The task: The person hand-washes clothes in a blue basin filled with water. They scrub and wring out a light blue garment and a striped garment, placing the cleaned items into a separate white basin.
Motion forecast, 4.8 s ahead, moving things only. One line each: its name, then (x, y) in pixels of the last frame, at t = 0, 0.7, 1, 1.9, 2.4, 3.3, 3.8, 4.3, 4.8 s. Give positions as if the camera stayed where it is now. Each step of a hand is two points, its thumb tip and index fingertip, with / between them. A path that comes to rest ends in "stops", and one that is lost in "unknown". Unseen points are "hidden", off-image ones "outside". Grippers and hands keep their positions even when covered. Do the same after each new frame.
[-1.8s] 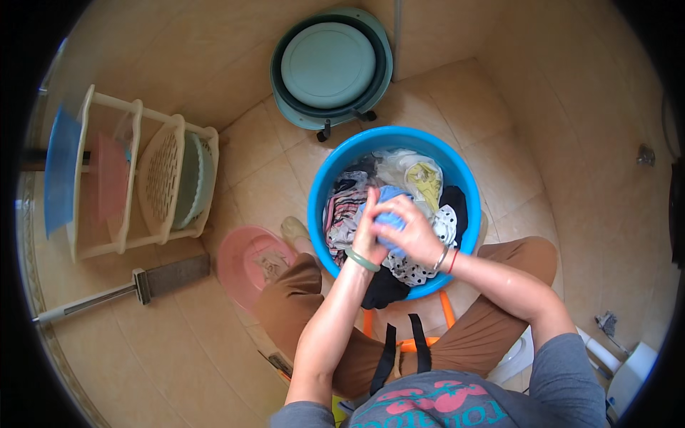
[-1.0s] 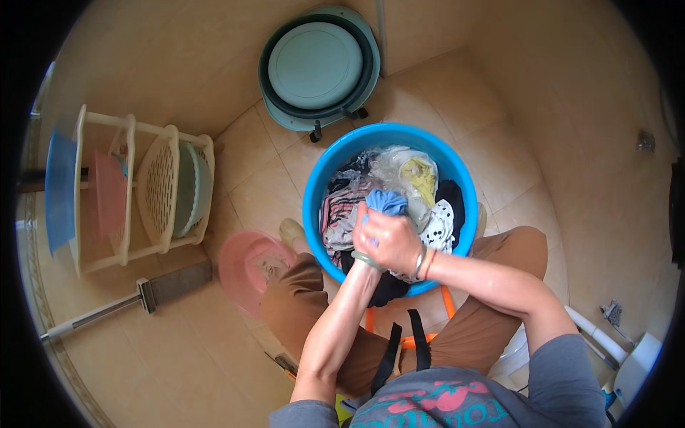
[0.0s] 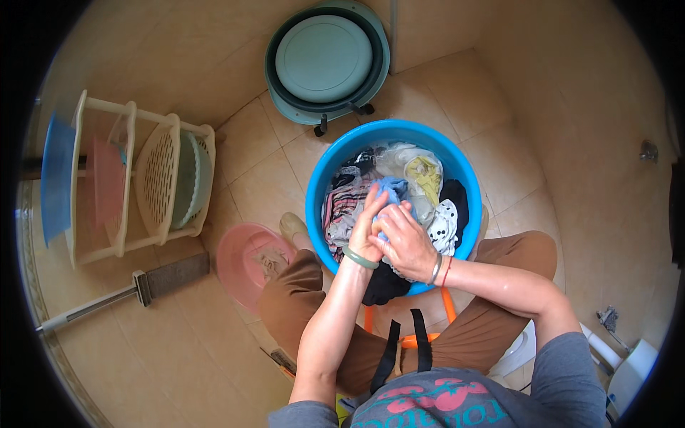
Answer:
light blue garment: (392, 198) (394, 207) (396, 218) (375, 201) (394, 210) (381, 161) (381, 170) (382, 180) (399, 206)
left hand: (379, 192)/(382, 183) (364, 202)/(378, 204) (377, 195)/(383, 214) (353, 178)/(370, 172) (371, 196)/(381, 196) (381, 186)/(372, 160) (388, 186)/(384, 169) (360, 169)/(372, 162) (381, 201)/(389, 200)
right hand: (373, 241)/(381, 233) (365, 250)/(364, 233) (399, 199)/(395, 176) (371, 249)/(363, 237) (378, 221)/(383, 222) (382, 178)/(386, 160) (385, 183)/(382, 174) (377, 216)/(359, 207) (375, 218)/(379, 216)

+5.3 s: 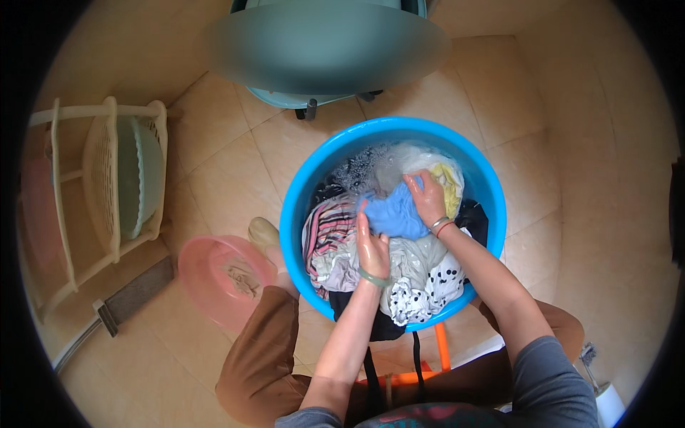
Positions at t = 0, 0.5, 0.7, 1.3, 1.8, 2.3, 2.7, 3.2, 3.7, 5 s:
light blue garment: (395, 213) (383, 207) (396, 225) (408, 248) (413, 244) (418, 233) (411, 236) (417, 242) (414, 232) (409, 231)
left hand: (362, 216)/(365, 202) (361, 196)/(366, 187) (369, 203)/(397, 200) (387, 224)/(401, 220) (385, 228)/(403, 219) (387, 220)/(406, 216) (380, 222)/(392, 213) (380, 226)/(394, 218) (383, 226)/(402, 218) (384, 219)/(395, 212)
right hand: (407, 180)/(411, 176) (390, 180)/(390, 174) (389, 268)/(382, 260) (397, 216)/(403, 216) (393, 228)/(399, 227) (401, 265)/(408, 262) (387, 203)/(390, 199) (389, 220)/(395, 221) (392, 266)/(400, 264) (400, 195)/(398, 198)

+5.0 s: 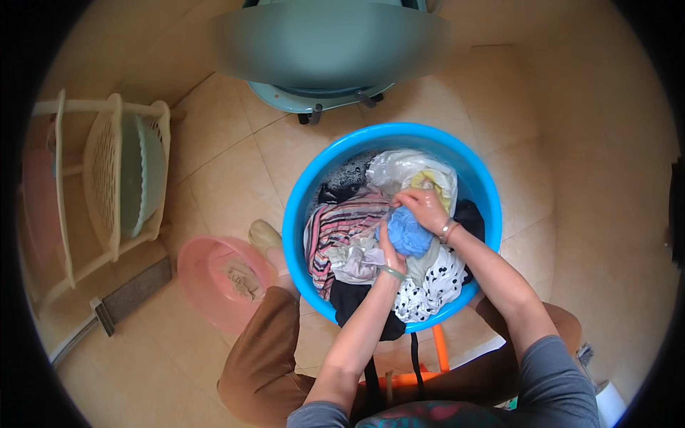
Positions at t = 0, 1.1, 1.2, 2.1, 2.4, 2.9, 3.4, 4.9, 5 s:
light blue garment: (408, 232) (396, 228) (404, 244) (421, 237) (413, 241) (420, 232) (418, 232) (365, 186) (361, 197)
left hand: (383, 221)/(394, 214) (366, 209)/(387, 199) (382, 220)/(406, 214) (389, 228)/(407, 222) (387, 225)/(402, 218) (386, 232)/(404, 225) (384, 234)/(404, 227) (378, 195)/(374, 185) (372, 196)/(367, 185)
right hand: (400, 196)/(398, 200) (376, 278)/(371, 273) (382, 312)/(374, 304) (401, 263)/(407, 257) (390, 215)/(394, 211) (393, 243)/(398, 241) (393, 258)/(403, 256) (392, 203)/(392, 198) (388, 204)/(386, 200)

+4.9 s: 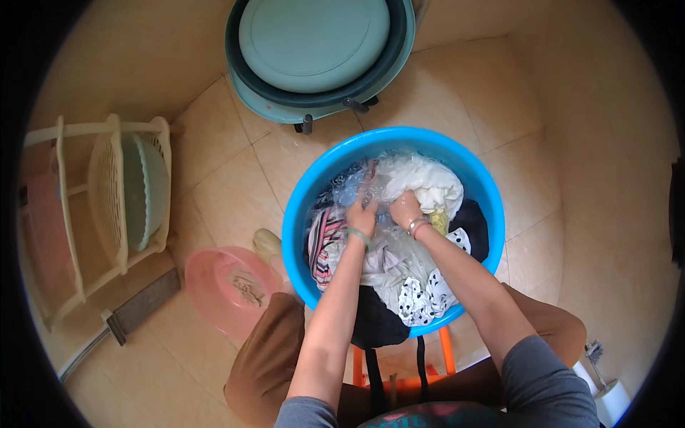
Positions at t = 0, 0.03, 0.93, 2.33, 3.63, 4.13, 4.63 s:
light blue garment: (359, 193) (355, 205) (407, 281) (422, 281) (415, 268) (413, 297) (441, 273)
left hand: (372, 201)/(368, 191) (365, 203)/(361, 192) (368, 252)/(390, 250) (379, 272)/(385, 276) (414, 302)/(397, 278) (412, 295)/(411, 294) (389, 301)/(395, 281)
right hand: (388, 207)/(388, 202) (383, 210)/(380, 205) (356, 341)/(367, 337) (462, 275)/(445, 243) (459, 259)/(450, 236) (417, 303)/(414, 263) (484, 252)/(447, 233)

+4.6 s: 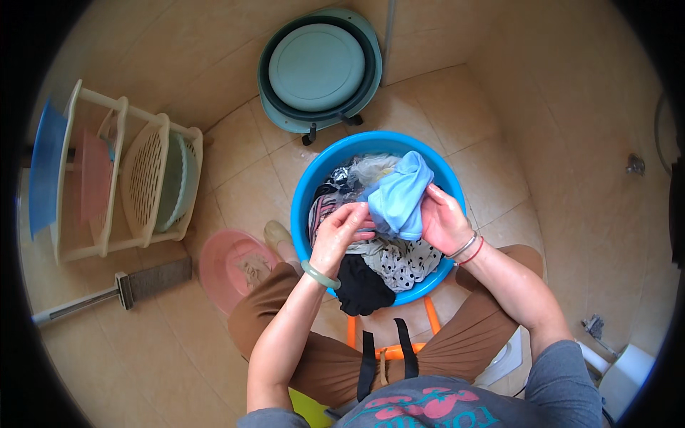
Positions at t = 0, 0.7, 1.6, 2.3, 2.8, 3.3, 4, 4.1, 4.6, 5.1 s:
light blue garment: (399, 197) (370, 208) (399, 214) (382, 214) (385, 208) (383, 224) (380, 201) (389, 226) (370, 213) (354, 211)
left hand: (364, 210)/(370, 207) (352, 190)/(355, 185) (392, 225)/(385, 199) (367, 198)/(372, 211) (338, 178)/(355, 203) (363, 193)/(375, 198) (350, 191)/(359, 202) (362, 198)/(374, 203) (336, 185)/(355, 196) (329, 182)/(340, 198)
right hand: (427, 181)/(402, 175) (382, 232)/(392, 206) (404, 185)/(394, 197) (396, 222)/(393, 200) (351, 233)/(358, 229) (372, 182)/(378, 192) (354, 209)/(361, 207) (369, 186)/(376, 192) (379, 169)/(381, 184) (366, 225)/(370, 196)

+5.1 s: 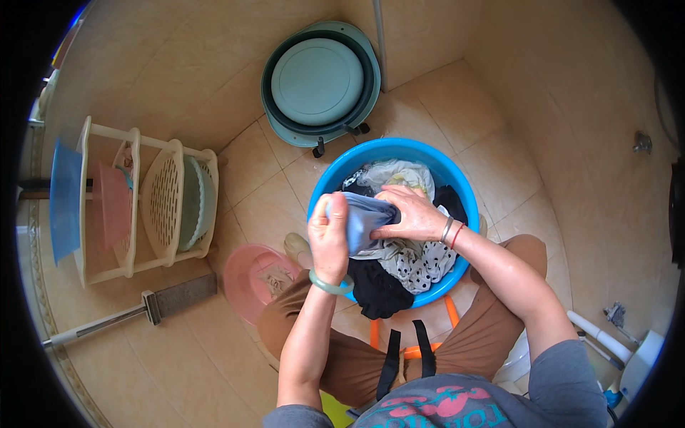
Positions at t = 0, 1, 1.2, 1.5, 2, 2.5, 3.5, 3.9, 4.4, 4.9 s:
light blue garment: (364, 219) (395, 212) (393, 233) (397, 214) (383, 211) (358, 212) (369, 202) (390, 222) (394, 230) (386, 212)
left hand: (336, 195)/(348, 208) (356, 200)/(366, 208) (370, 206)/(381, 209) (354, 202)/(362, 209) (383, 217)/(373, 199) (332, 190)/(345, 182) (345, 181)/(344, 168) (357, 194)/(372, 200) (361, 198)/(370, 215) (338, 191)/(358, 193)
right hand: (378, 232)/(380, 203) (360, 229)/(369, 232) (371, 201)/(381, 206) (360, 223)/(369, 223) (384, 184)/(372, 186) (385, 203)/(382, 196) (355, 254)/(344, 240) (374, 192)/(379, 194) (381, 192)/(387, 194) (396, 181)/(402, 191)

